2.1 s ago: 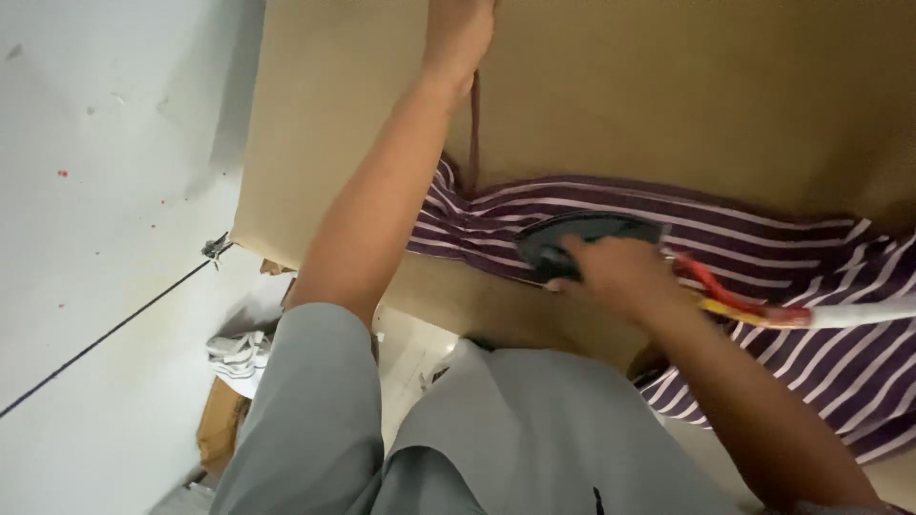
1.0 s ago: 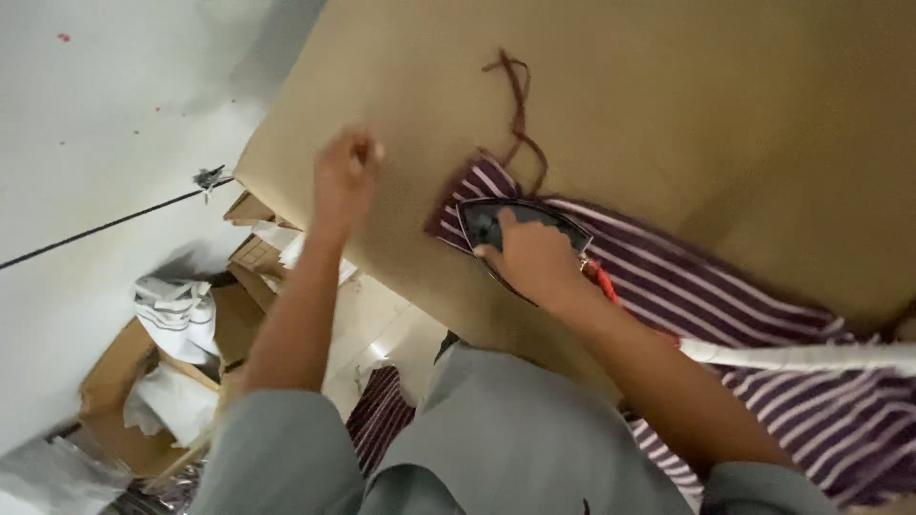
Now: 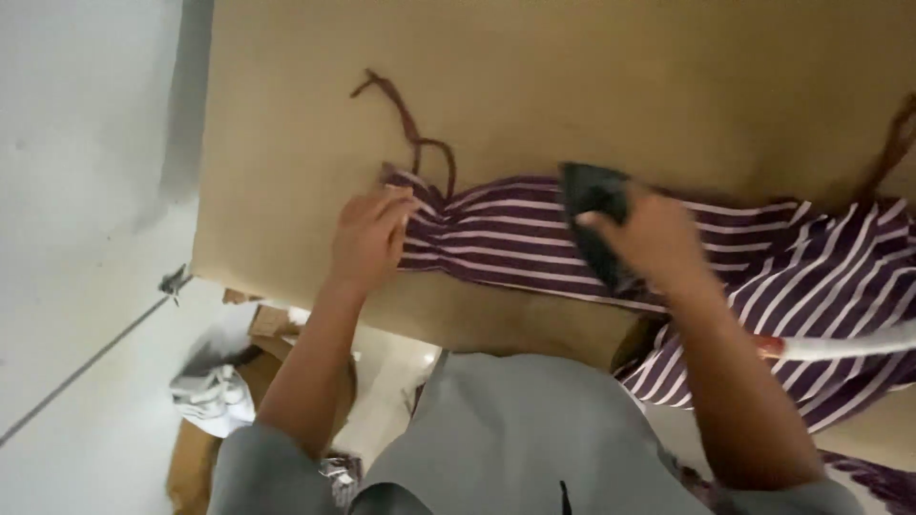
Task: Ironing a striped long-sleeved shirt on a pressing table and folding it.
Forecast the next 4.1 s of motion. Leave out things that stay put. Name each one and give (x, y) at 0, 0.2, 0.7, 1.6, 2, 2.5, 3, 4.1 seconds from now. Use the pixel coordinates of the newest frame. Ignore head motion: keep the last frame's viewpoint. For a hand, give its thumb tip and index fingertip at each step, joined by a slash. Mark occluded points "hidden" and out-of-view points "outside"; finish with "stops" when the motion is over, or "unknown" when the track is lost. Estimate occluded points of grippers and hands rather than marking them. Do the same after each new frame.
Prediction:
black steam iron: (604, 226) (632, 225) (457, 190) (533, 243) (569, 268) (723, 195) (912, 34) hidden
purple striped long-sleeved shirt: (801, 300) (792, 289) (738, 276) (765, 253) (811, 339) (877, 323) (786, 331) (610, 308)
left hand: (408, 214)/(416, 205) (415, 101)/(372, 98) outside (426, 238)/(430, 226) (491, 191)/(496, 185) (500, 239)/(495, 221) (559, 208)/(562, 190) (469, 210)/(466, 183)
right hand: (589, 216)/(624, 207) (617, 220)/(647, 201) (414, 224)/(429, 189) unknown

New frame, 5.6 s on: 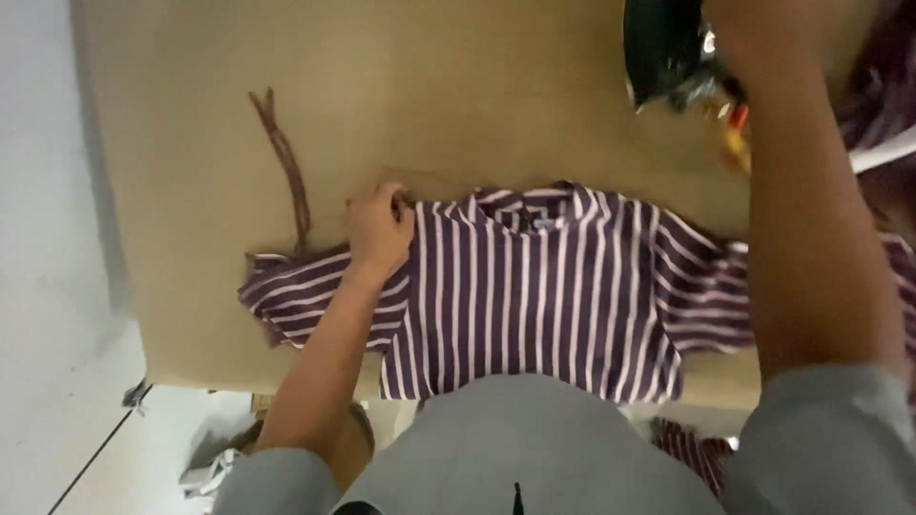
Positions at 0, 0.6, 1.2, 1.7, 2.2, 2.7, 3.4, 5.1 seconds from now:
black steam iron: (676, 43) (621, 307) (586, 253) (450, 270) (356, 194) (360, 260) (412, 195) (850, 56)
purple striped long-sleeved shirt: (522, 300) (508, 313) (523, 317) (510, 330) (507, 312) (539, 299) (506, 300) (525, 291)
left hand: (401, 207)/(406, 192) (549, 184)/(567, 195) (402, 239)/(385, 242) (361, 234)/(365, 216) (328, 284)/(313, 255) (286, 280)/(270, 270) (288, 326)/(261, 308) (363, 319)/(287, 321)
right hand: outside (612, 276)/(648, 270) (600, 231)/(630, 213) (447, 240)/(486, 222) (357, 166)/(388, 178) (361, 248)/(401, 218) (397, 167)/(429, 123) (692, 306)/(779, 291)

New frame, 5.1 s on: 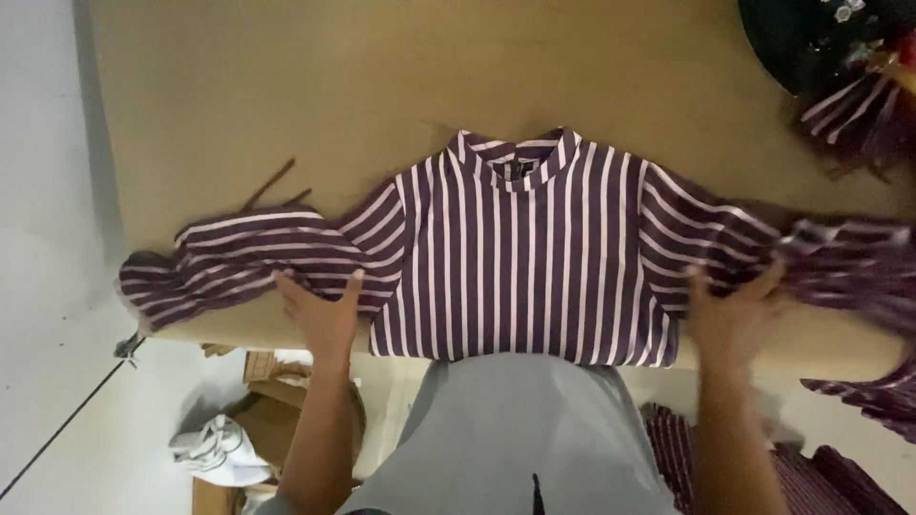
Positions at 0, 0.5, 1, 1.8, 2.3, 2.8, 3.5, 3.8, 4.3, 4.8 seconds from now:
black steam iron: (809, 36) (809, 36) (809, 36) (809, 36) (809, 36) outside (816, 258) (877, 264) stops
purple striped long-sleeved shirt: (522, 265) (510, 164) (541, 123) (512, 118) (511, 84) (515, 125) (507, 123) (510, 136) (519, 155) (487, 157)
left hand: (359, 271)/(282, 270) outside outside outside outside (336, 115)/(312, 99) (357, 311)/(353, 296) (350, 325)/(338, 306) (300, 323)/(286, 311) (418, 324)/(414, 318)
right hand: (689, 269)/(777, 256) outside unknown

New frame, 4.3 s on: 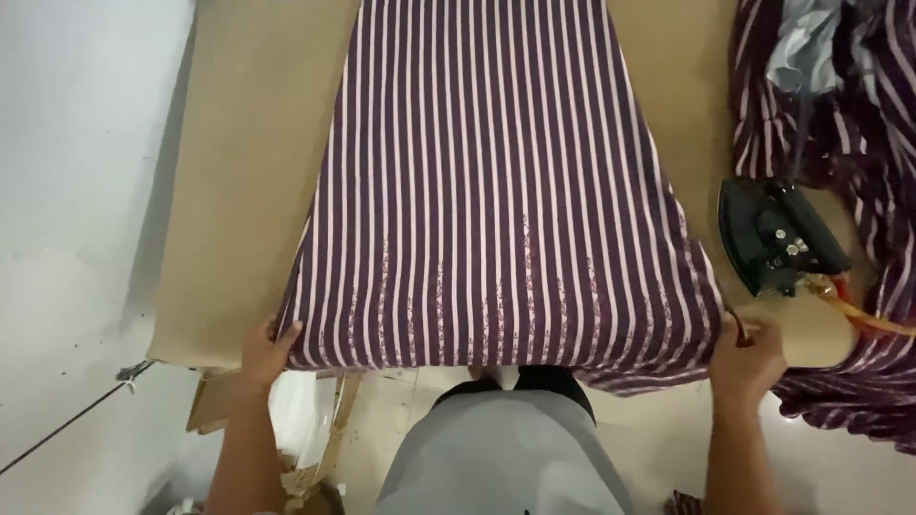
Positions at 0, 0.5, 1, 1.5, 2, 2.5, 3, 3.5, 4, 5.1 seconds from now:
purple striped long-sleeved shirt: (494, 193) (469, 197) (465, 194) (467, 207) (467, 208) (485, 212) (494, 217) (490, 217) (485, 217) (487, 208)
left hand: (307, 317)/(292, 317) (413, 310)/(410, 305) (577, 360)/(598, 312) (574, 358)/(591, 312) (572, 356)/(593, 312) (564, 337)/(579, 325) (535, 327)/(541, 332) (536, 323)/(536, 332) (542, 326)/(541, 324) (580, 344)/(583, 302)
right hand: (721, 322)/(742, 324) (617, 327)/(621, 321) (625, 320)/(633, 325) (611, 308)/(619, 308) (618, 307)/(621, 304) (691, 305)/(704, 323) (697, 304)/(701, 315) (684, 318)/(694, 311) (681, 320)/(693, 321) (676, 319)/(694, 328)

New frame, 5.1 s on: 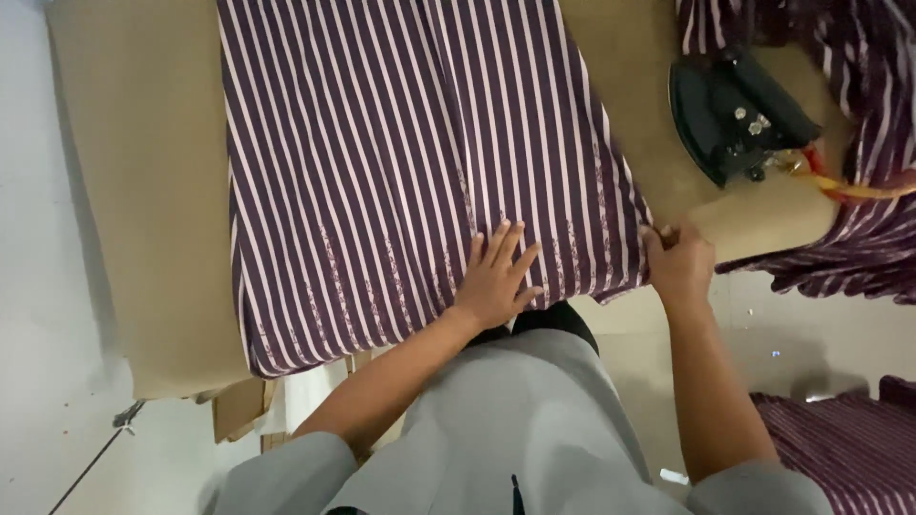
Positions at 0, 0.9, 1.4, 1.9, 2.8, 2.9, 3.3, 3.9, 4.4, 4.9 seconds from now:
black steam iron: (737, 117) (737, 117) (737, 117) (737, 117) (737, 117) (737, 117) (737, 117) (645, 222) (612, 140) (598, 104)
left hand: (545, 288)/(541, 244) (543, 285)/(541, 238) (544, 285)/(542, 238) (542, 286)/(542, 239) (622, 268)/(646, 236) (635, 259)/(645, 214) (621, 269)/(638, 218) (544, 236)/(539, 199) (505, 218)/(483, 182) (501, 101)/(474, 59)
right hand: (645, 234)/(666, 239) (655, 264)/(660, 263) (645, 263)/(656, 260) (689, 253)/(689, 253) (684, 249)/(695, 255) (686, 251)/(693, 255) (710, 88)/(761, 59) (628, 205)/(667, 205) (605, 110)/(637, 111) (590, 74)/(620, 60)

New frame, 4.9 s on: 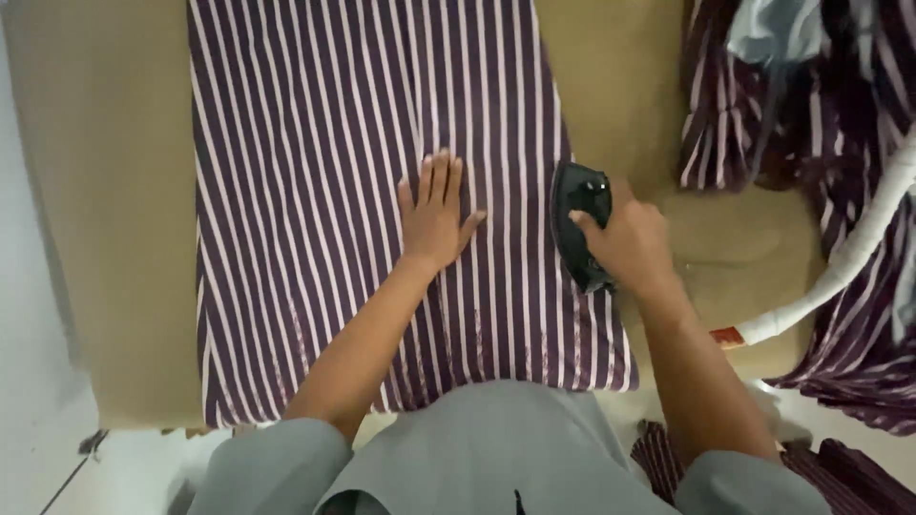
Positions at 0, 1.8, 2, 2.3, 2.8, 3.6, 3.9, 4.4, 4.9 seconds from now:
black steam iron: (584, 226) hidden (540, 31) (572, 160) (631, 354) outside (480, 34) (548, 342) (588, 324)
purple striped long-sleeved shirt: (394, 207) (394, 207) (394, 207) (394, 207) (394, 207) (394, 207) (394, 207) (394, 207) (431, 224)
left hand: (485, 210)/(461, 162) (556, 274)/(558, 225) (564, 295)/(566, 247) (532, 314)/(533, 270) (458, 317)/(441, 274) (455, 316)/(423, 273) (454, 315)/(425, 272) (418, 324)/(409, 288) (205, 358)/(188, 356)

